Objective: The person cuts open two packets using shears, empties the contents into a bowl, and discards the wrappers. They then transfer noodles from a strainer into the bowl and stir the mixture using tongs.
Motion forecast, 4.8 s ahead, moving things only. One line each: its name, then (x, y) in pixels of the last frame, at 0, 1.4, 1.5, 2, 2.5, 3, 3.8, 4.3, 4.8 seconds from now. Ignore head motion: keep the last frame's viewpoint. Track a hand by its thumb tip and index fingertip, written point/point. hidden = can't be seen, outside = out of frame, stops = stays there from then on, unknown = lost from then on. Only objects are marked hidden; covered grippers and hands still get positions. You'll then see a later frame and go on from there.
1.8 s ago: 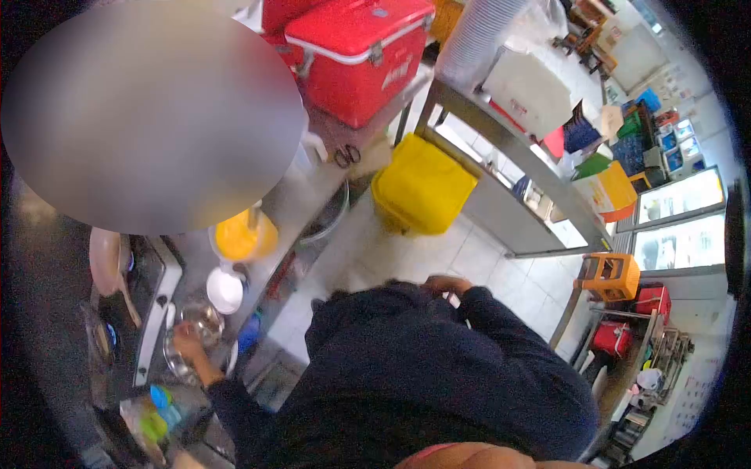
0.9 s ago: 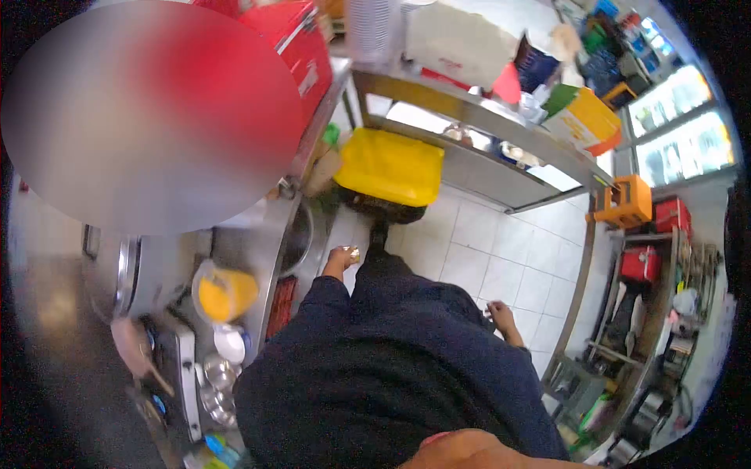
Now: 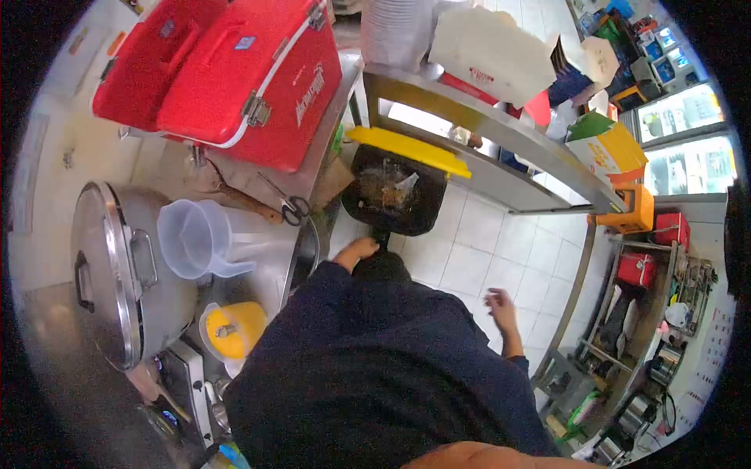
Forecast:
metal tongs with black grips: hidden (229, 446) (229, 446) (223, 448) outside (162, 434) (162, 436) (163, 440) (155, 433)
left hand: (380, 248)/(374, 245) (248, 453)/(251, 450) (235, 443)/(236, 448) (231, 445)/(224, 450) outside (220, 461)/(216, 454) (194, 452)/(192, 440) (177, 434)/(176, 428) (182, 447)/(184, 439)
right hand: (489, 297)/(488, 293) (266, 446)/(267, 439) (271, 450)/(272, 444) (253, 450)/(255, 442) (194, 464)/(187, 457) (157, 432)/(159, 428) (159, 432)/(153, 428) (158, 437)/(152, 432) (157, 431)/(154, 421)

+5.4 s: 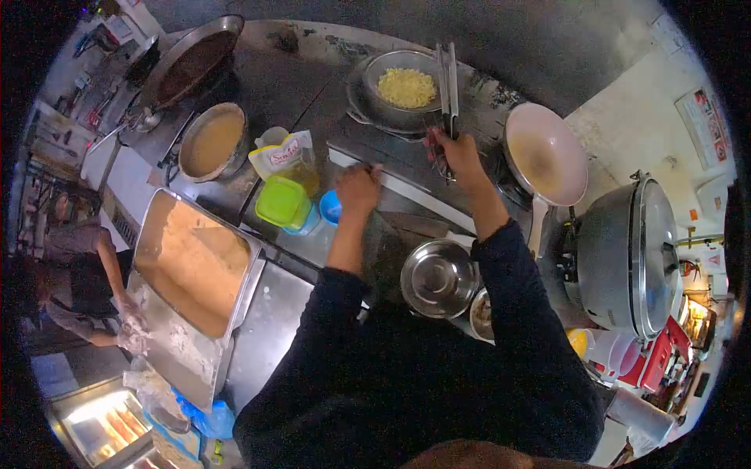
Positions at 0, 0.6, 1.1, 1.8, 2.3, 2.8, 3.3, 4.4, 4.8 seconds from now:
metal tongs with black grips: (448, 100) (466, 105) (457, 138) (469, 140) (483, 258) (495, 272) (493, 318) (538, 370) (532, 363)
wire mesh strainer: (406, 81) (419, 78) (416, 93) (399, 81) (415, 80) (428, 78) (416, 85) (427, 90) (409, 77)
left hand: (384, 170)/(366, 169) (387, 170)/(376, 170) (429, 149)/(437, 166) (416, 142)/(425, 151) (412, 139)/(411, 150) (424, 137)/(420, 142) (404, 132)/(410, 148) (425, 125)/(435, 147) (405, 130)/(412, 149)
right hand: (433, 129)/(428, 134) (445, 127)/(436, 133) (438, 146)/(424, 147) (445, 168)/(441, 179) (470, 293)/(467, 300) (486, 308)/(483, 317) (492, 354)/(491, 350) (529, 399)/(525, 408) (527, 393)/(523, 401)

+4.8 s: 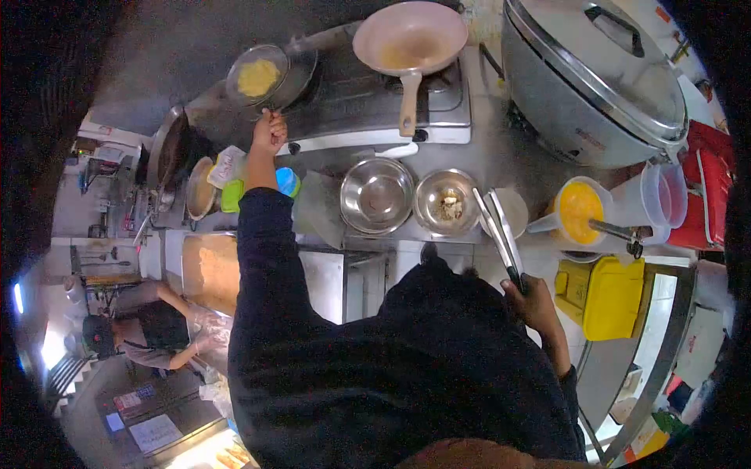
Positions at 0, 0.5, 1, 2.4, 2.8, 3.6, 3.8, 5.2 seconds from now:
metal tongs with black grips: (500, 240) (527, 256) (530, 286) (518, 253) (463, 224) (431, 219) (427, 222) (423, 219)
wire mesh strainer: (258, 75) (284, 104) (419, 179) (375, 133) (267, 88) (284, 84) stops
yellow instant noodles: (257, 77) (282, 105) (422, 185) (448, 199) stops
left hand: (264, 108)/(274, 115) (273, 164)/(289, 179) (383, 268)/(389, 299) (367, 244)/(381, 257) (263, 116)/(278, 120) (327, 209)/(318, 201) (329, 207)/(317, 196) (334, 212)/(314, 193)
right hand: (504, 282)/(513, 297) (527, 300)/(530, 314) (538, 323)/(544, 333) (530, 288)/(534, 305) (476, 260)/(486, 273) (445, 252)/(460, 268) (443, 253)/(459, 266) (425, 262)/(442, 262)

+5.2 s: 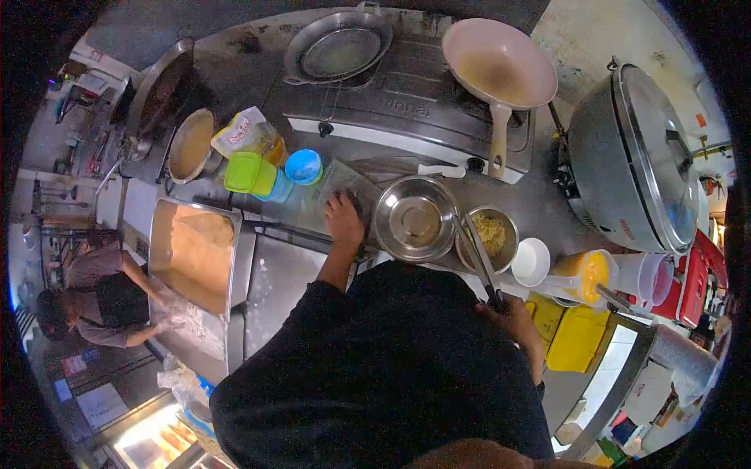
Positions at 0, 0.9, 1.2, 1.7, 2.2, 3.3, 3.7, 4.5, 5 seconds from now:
metal tongs with black grips: (482, 263) (474, 247) (476, 246) (493, 243) (548, 125) (424, 63) (372, 64) (501, 254) (534, 308)
wire mesh strainer: (340, 53) (340, 53) (340, 53) (340, 53) (342, 52) (252, 65) (222, 101) (432, 74) (508, 89)
grey cloth: (343, 193) (272, 105) (289, 105) (297, 96) (305, 89) (212, 135) (193, 174) (372, 132) (489, 130)
small two-handled metal wok: (338, 47) (338, 47) (338, 47) (338, 47) (339, 46) (248, 60) (219, 90) (435, 60) (511, 81)
pink frying pan: (499, 63) (499, 63) (499, 63) (499, 63) (501, 64) (381, 39) (344, 44) stops
left hand: (359, 216)/(342, 191) (255, 99)/(256, 102) (269, 92)/(269, 94) (266, 90)/(280, 83) (292, 78)/(294, 79) (191, 124)/(198, 118) (168, 171)/(174, 160) (337, 114)/(342, 107) (461, 104)/(462, 103)
right hand: (481, 307)/(490, 307) (483, 294)/(495, 294) (484, 295)/(493, 293) (495, 291)/(503, 294) (499, 141)/(498, 146) (402, 115)/(414, 105) (352, 109)/(364, 104) (499, 306)/(499, 305) (529, 355)/(527, 349)

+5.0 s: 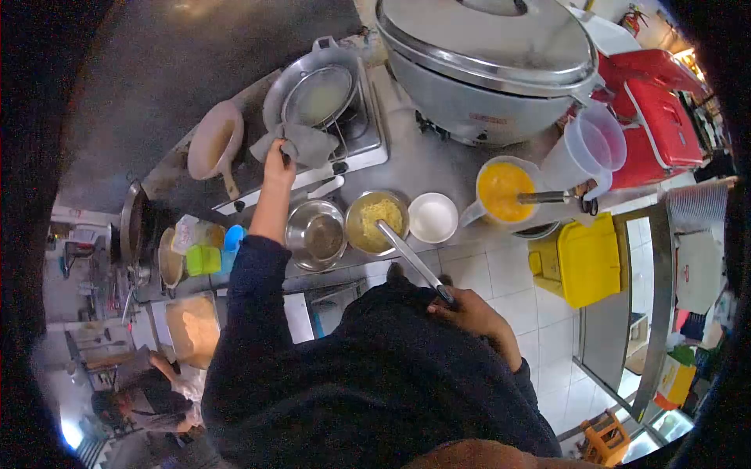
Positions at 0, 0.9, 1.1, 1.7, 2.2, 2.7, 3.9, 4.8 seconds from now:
metal tongs with black grips: (414, 260) (414, 276) (390, 285) (327, 300) (339, 282) (377, 267) (401, 269) (407, 234)
grey cloth: (297, 144) (300, 144) (277, 184) (245, 277) (253, 266) stops
left hand: (279, 139)/(282, 137) (283, 150)/(287, 145) (260, 204)/(259, 191) (232, 286)/(230, 287) (263, 274)/(254, 264) (239, 207)/(238, 210) (342, 162)/(335, 179) (368, 254)/(371, 260)
right hand: (432, 309)/(440, 304) (440, 319)/(445, 311) (422, 317)/(431, 310) (356, 318)/(364, 307) (358, 304)/(363, 290) (395, 303)/(403, 296) (414, 311)/(421, 307) (437, 255)/(439, 239)

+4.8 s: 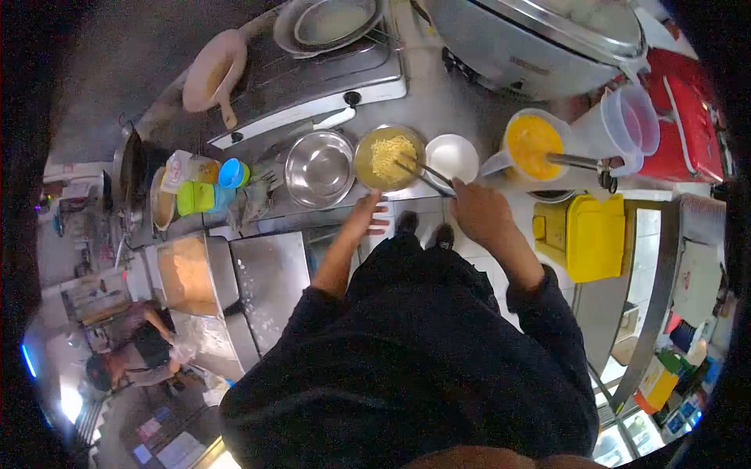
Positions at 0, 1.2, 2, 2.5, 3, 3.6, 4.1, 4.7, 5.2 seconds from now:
metal tongs with black grips: (426, 175) (388, 168) (464, 193) (419, 253) (362, 291) (302, 307) (292, 327) (290, 317) (297, 320)
yellow instant noodles: (392, 158) (389, 152) (407, 184) (385, 233) (327, 271) (303, 285) (308, 304) (295, 300) (294, 293)
small steel bowl: (390, 158) (388, 150) (401, 170) (383, 228) (322, 273) (299, 299) (292, 305) (289, 304) (284, 303)
left hand: (378, 193)/(379, 200) (371, 168)/(378, 171) (388, 204)/(388, 202) (377, 265)/(378, 255) (326, 305)/(327, 297) (303, 324)/(306, 324) (296, 330)/(296, 321) (293, 330)/(293, 320) (289, 330)/(288, 321)
right hand: (457, 202)/(460, 184) (413, 173)/(421, 169) (514, 204)/(516, 188) (461, 254)/(465, 231) (393, 301)/(393, 277) (327, 321)/(332, 311) (307, 331)/(298, 314) (314, 329)/(314, 313) (315, 327)/(310, 309)

